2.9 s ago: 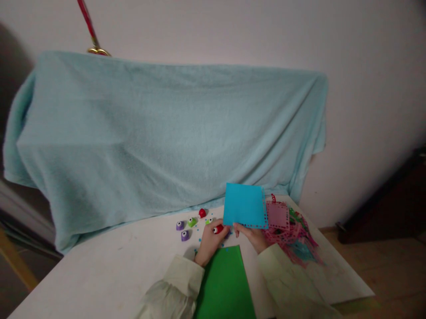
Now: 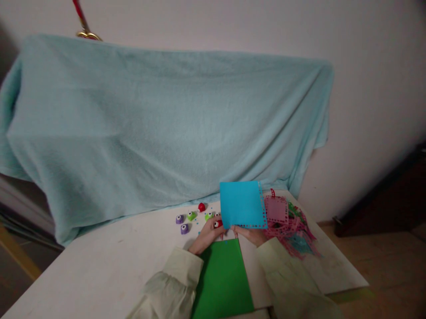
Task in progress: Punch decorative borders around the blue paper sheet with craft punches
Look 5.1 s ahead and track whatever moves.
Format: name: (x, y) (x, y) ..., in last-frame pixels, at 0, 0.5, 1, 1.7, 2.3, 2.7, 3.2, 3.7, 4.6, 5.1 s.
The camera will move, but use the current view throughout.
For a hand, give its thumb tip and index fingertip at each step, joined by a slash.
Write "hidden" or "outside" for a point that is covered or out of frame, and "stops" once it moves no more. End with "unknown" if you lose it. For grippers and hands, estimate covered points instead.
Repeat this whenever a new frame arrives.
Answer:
red craft punch: (218, 224) (218, 224) (210, 218) (214, 221) (215, 221) (215, 222) (214, 221) (214, 221) (216, 220) (223, 213)
left hand: (231, 227)/(232, 228) (231, 226)/(232, 229) (218, 211)/(221, 222) (225, 217)/(225, 224) (226, 217)/(226, 225) (226, 217)/(227, 224) (226, 217)/(227, 225) (226, 217)/(227, 223) (216, 212)/(224, 212) (226, 217)/(225, 208)

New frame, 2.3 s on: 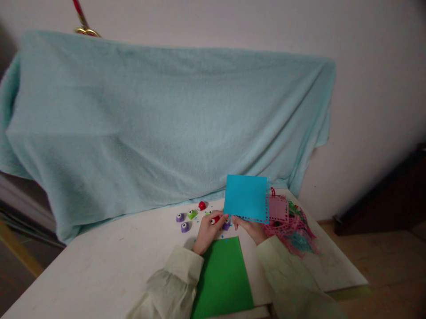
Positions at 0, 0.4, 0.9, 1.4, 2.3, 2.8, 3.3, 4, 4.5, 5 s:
red craft punch: (215, 220) (215, 220) (215, 219) (215, 219) (216, 219) (224, 212) (228, 216) stops
left hand: (226, 216)/(226, 224) (227, 216)/(228, 223) (227, 215)/(227, 223) (227, 216)/(228, 222) (217, 210)/(225, 211) (226, 215)/(226, 206) (232, 222)/(231, 214) (228, 217)/(229, 212) stops
right hand: (235, 217)/(238, 227) (236, 216)/(239, 226) (237, 215)/(239, 225) (235, 216)/(239, 225) (241, 209)/(242, 212) unknown

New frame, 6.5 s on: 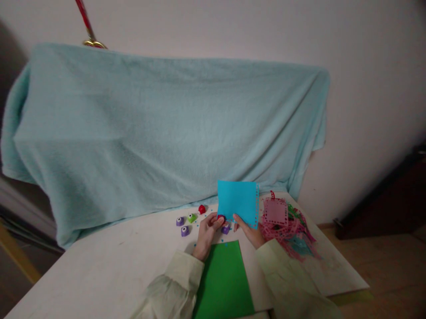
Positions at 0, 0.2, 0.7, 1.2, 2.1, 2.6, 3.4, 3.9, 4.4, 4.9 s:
blue paper sheet: (238, 203) (239, 201) (243, 201) (242, 202) (249, 204) (250, 203) (251, 203) (248, 203) (251, 205) (252, 205)
red craft punch: (221, 219) (222, 217) (226, 218) (227, 220) (231, 221) stops
left hand: (225, 218)/(225, 216) (225, 218)/(225, 215) (227, 220)/(227, 214) (231, 224)/(229, 215) (236, 225)/(234, 219) (235, 225)/(233, 218) (234, 224)/(231, 219) (232, 222)/(231, 218) (234, 226)/(233, 219) (234, 229)/(231, 218)

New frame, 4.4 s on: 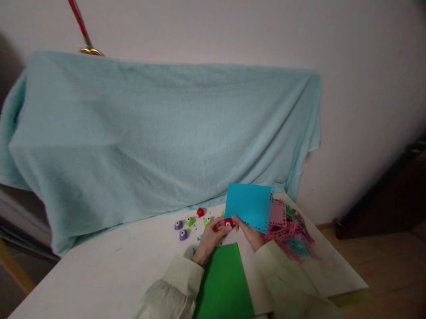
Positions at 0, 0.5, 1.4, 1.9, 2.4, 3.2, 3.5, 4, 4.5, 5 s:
red craft punch: (228, 222) (229, 223) (228, 224) (229, 225) (217, 227) (216, 230) (216, 232) (219, 233) (219, 235) (215, 231)

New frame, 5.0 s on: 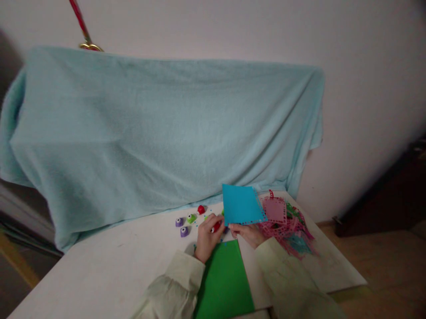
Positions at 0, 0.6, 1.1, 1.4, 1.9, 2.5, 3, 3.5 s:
blue paper sheet: (242, 205) (246, 205) (239, 201) (242, 195) (243, 197) (238, 199) stops
red craft punch: (216, 228) (211, 223) (210, 221) (209, 223) (206, 219) (203, 215) (203, 213) (204, 218)
left hand: (225, 223)/(227, 220) (222, 216)/(224, 219) (221, 216)/(223, 218) (218, 215)/(222, 221) (210, 213)/(219, 222) (209, 214)/(207, 205) (209, 211)/(206, 209) (213, 221)/(209, 217)
right hand: (231, 225)/(234, 230) (231, 223)/(235, 232) (237, 214)/(239, 221) (247, 207)/(248, 206) (251, 207)/(247, 206) (245, 210)/(246, 213) (245, 210)/(245, 210) (245, 209)/(245, 209)

